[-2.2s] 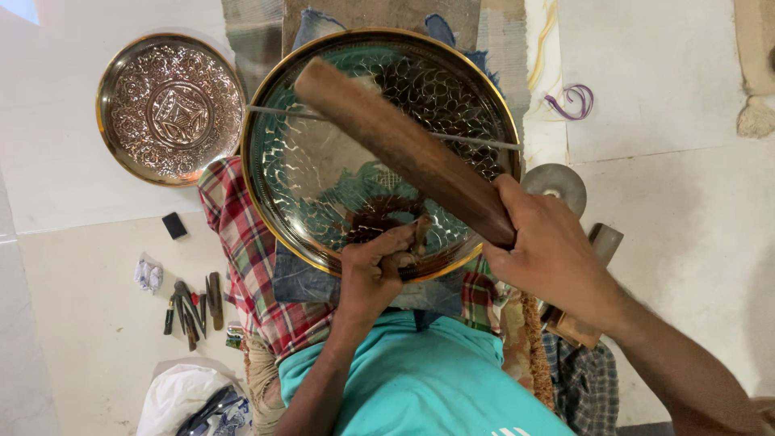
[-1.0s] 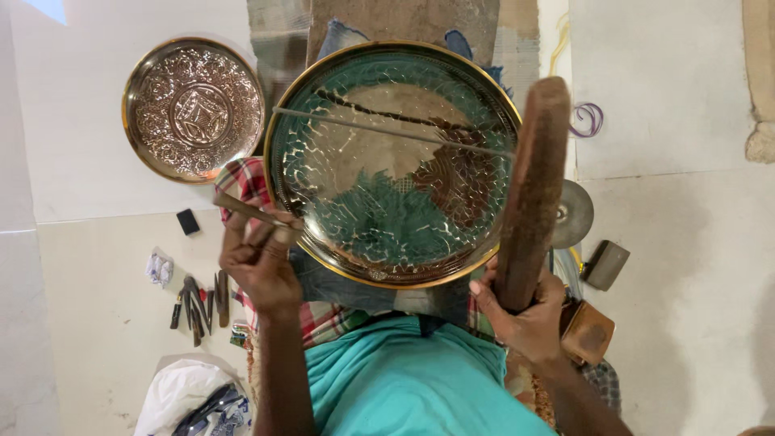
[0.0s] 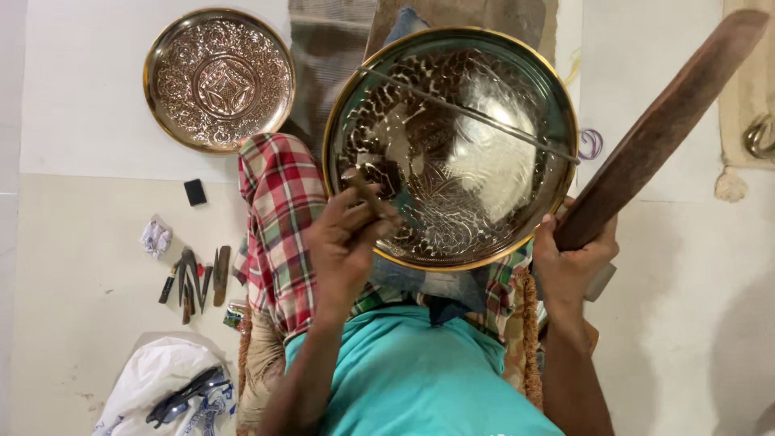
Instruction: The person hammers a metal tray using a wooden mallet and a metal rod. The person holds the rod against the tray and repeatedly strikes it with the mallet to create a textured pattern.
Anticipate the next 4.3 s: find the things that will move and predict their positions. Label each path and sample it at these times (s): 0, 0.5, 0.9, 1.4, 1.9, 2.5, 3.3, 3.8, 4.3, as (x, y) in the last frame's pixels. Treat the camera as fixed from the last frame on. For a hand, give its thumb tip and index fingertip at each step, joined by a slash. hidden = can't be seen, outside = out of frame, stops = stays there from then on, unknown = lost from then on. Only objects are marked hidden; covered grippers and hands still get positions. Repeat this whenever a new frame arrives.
wooden mallet: (660, 133) (553, 192) (479, 220) (472, 226) (489, 215) (493, 222) (500, 240) (477, 244) (470, 202)
short metal punch rod: (371, 199) (435, 223) (446, 237) (446, 241) (451, 244) (452, 247) (445, 252) (438, 245) (419, 237)
left hand: (386, 222)/(375, 187) (418, 247)/(435, 217) (411, 252)/(444, 230) (408, 254)/(446, 230) (408, 260)/(448, 235) (406, 262)/(446, 238) (396, 262)/(439, 239) (406, 259)/(436, 233) (413, 247)/(422, 226)
right hand: (548, 214)/(571, 202) (503, 267)/(522, 255) (495, 296)/(511, 266) (513, 288)/(529, 261) (504, 298)/(516, 270) (499, 306)/(511, 278) (492, 316)/(507, 285) (502, 318)/(521, 285) (484, 290)/(506, 264)

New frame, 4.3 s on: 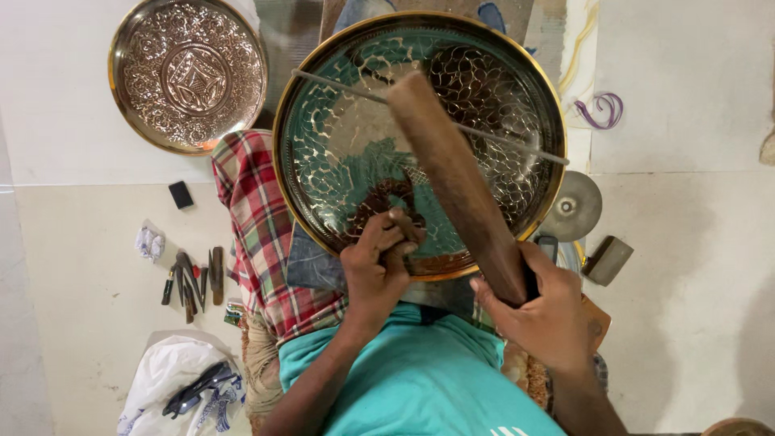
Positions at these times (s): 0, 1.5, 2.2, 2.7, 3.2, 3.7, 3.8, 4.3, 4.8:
wooden mallet: (460, 188) (380, 184) (389, 177) (388, 158) (392, 160) (396, 189) (410, 128) (425, 127) (423, 195)
short metal punch rod: (406, 230) (414, 239) (419, 232) (420, 226) (420, 225) (416, 236) (423, 225) (425, 228) (419, 237)
left hand: (401, 240)/(408, 218) (399, 249)/(415, 234) (403, 247)/(419, 221) (399, 250)/(415, 220) (405, 256)/(418, 220) (401, 257)/(420, 222) (407, 259)/(423, 219) (402, 257)/(420, 218) (401, 263)/(423, 219)
right hand: (477, 285)/(501, 255) (502, 253)/(489, 206) (498, 247)/(491, 193) (490, 238)/(495, 194) (490, 242)/(499, 203) (495, 256)/(490, 203) (493, 244)/(501, 207) (496, 258)/(499, 219) (503, 271)/(506, 226)

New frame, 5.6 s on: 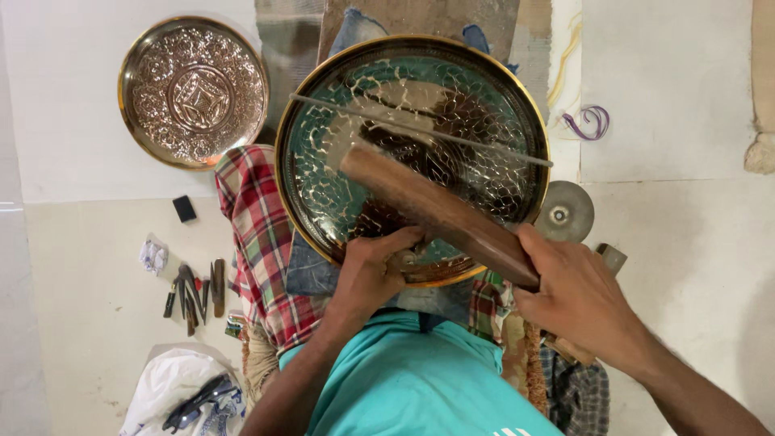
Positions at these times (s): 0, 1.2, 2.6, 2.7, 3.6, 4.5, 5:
wooden mallet: (443, 216) (480, 212) (511, 222) (473, 230) (464, 224) (482, 223) (509, 225)
short metal punch rod: (420, 245) (436, 239) (441, 244) (437, 244) (433, 239) (442, 240) (441, 243)
left hand: (404, 262)/(425, 225) (409, 262)/(435, 231) (398, 258)/(442, 231) (399, 259)/(441, 232) (395, 258)/(432, 227) (393, 256)/(435, 228) (396, 260)/(441, 231)
right hand: (512, 285)/(514, 250) (508, 294)/(517, 263) (503, 298)/(521, 273) (499, 297)/(519, 271) (506, 293)/(519, 261) (496, 293)/(510, 267) (486, 296)/(500, 270)

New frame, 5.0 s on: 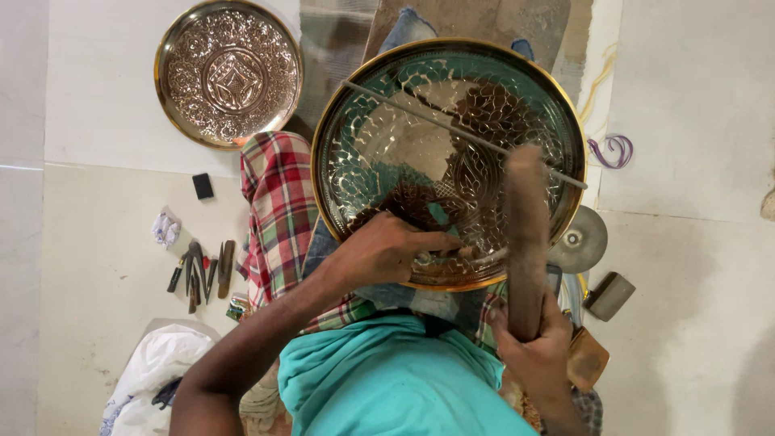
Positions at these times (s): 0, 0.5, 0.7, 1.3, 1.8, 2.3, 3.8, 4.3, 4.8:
wooden mallet: (526, 242) (495, 246) (493, 247) (537, 258) (513, 261) (523, 261) (519, 254) (523, 243) (553, 228)
short metal punch rod: (458, 252) (462, 254) (463, 256) (468, 259) (466, 262) (464, 263) (473, 256) (459, 241) (455, 240)
left hand: (410, 263)/(460, 240) (413, 260)/(465, 243) (410, 261)/(467, 246) (412, 257)/(469, 250) (415, 253)/(471, 252) (411, 252)/(465, 247) (410, 249)/(469, 247) (411, 247)/(466, 230) (410, 247)/(460, 232)
right hand: (495, 310)/(512, 286) (496, 317)/(514, 297) (492, 316)/(511, 294) (490, 316)/(514, 291) (487, 316)/(510, 293) (489, 317)/(506, 293) (490, 309)/(509, 291) (486, 310)/(504, 291) (499, 295)/(523, 276)

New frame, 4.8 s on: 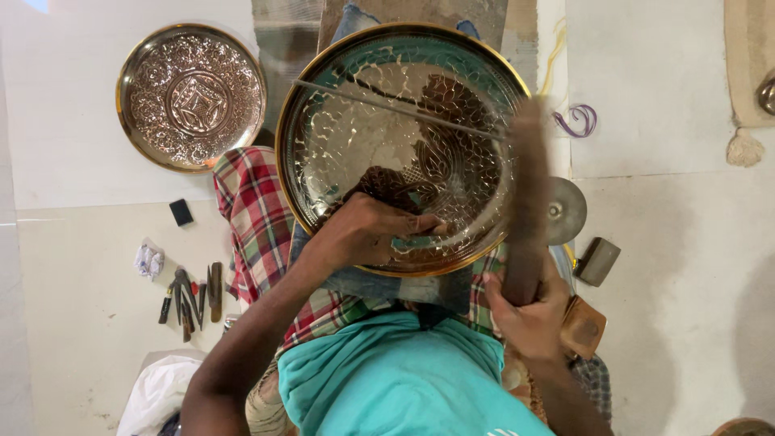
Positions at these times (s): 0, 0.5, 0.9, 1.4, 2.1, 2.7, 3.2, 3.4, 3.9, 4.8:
wooden mallet: (527, 202) (532, 213) (541, 221) (512, 221) (600, 204) (458, 202) (471, 217) (468, 216) (456, 193) (449, 201)
left hand: (391, 243)/(437, 220) (395, 244)/(434, 221) (392, 244)/(435, 222) (398, 245)/(436, 221) (396, 230)/(431, 211) (395, 237)/(428, 217) (389, 233)/(430, 211) (394, 236)/(430, 208) (386, 236)/(420, 215) (392, 246)/(427, 218)
right hand: (485, 276)/(506, 254) (483, 286)/(497, 264) (482, 282)/(496, 270) (482, 287)/(500, 261) (486, 279)/(506, 264) (483, 283)/(501, 257) (483, 290)/(502, 261) (482, 289)/(495, 264) (495, 267)/(509, 239) (488, 280)/(503, 252)

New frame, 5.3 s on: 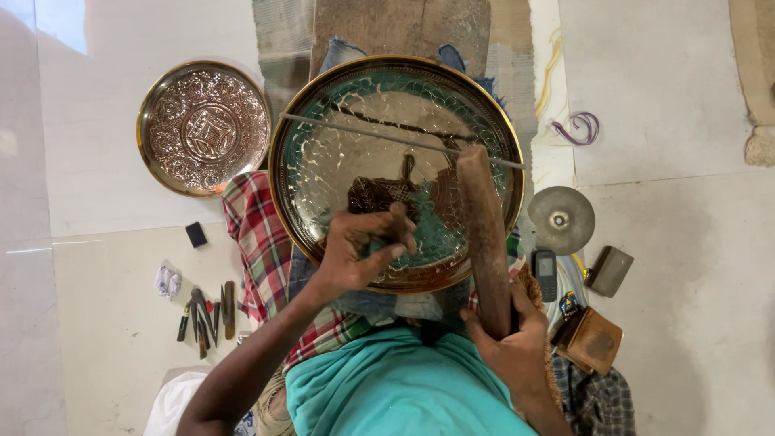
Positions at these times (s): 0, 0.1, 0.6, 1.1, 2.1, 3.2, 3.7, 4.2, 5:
wooden mallet: (484, 240) (493, 247) (467, 212) (448, 218) (430, 204) (425, 226) (427, 212) (440, 192) (490, 162)
short metal punch rod: (402, 226) (421, 233) (426, 239) (421, 239) (416, 242) (410, 249) (413, 244) (420, 236) (420, 238)
left hand: (401, 246)/(410, 241) (410, 252)/(424, 238) (398, 247)/(428, 234) (394, 244)/(426, 232) (393, 249)/(423, 234) (391, 248)/(424, 231) (392, 246)/(420, 233) (391, 247)/(421, 228) (388, 244)/(416, 228)
right hand: (466, 312)/(482, 283) (465, 315)/(483, 285) (488, 292)/(506, 266) (516, 284)/(528, 253) (502, 284)/(505, 247) (503, 292)/(507, 252) (502, 284)/(513, 244) (501, 281)/(510, 248) (503, 269)/(514, 243)

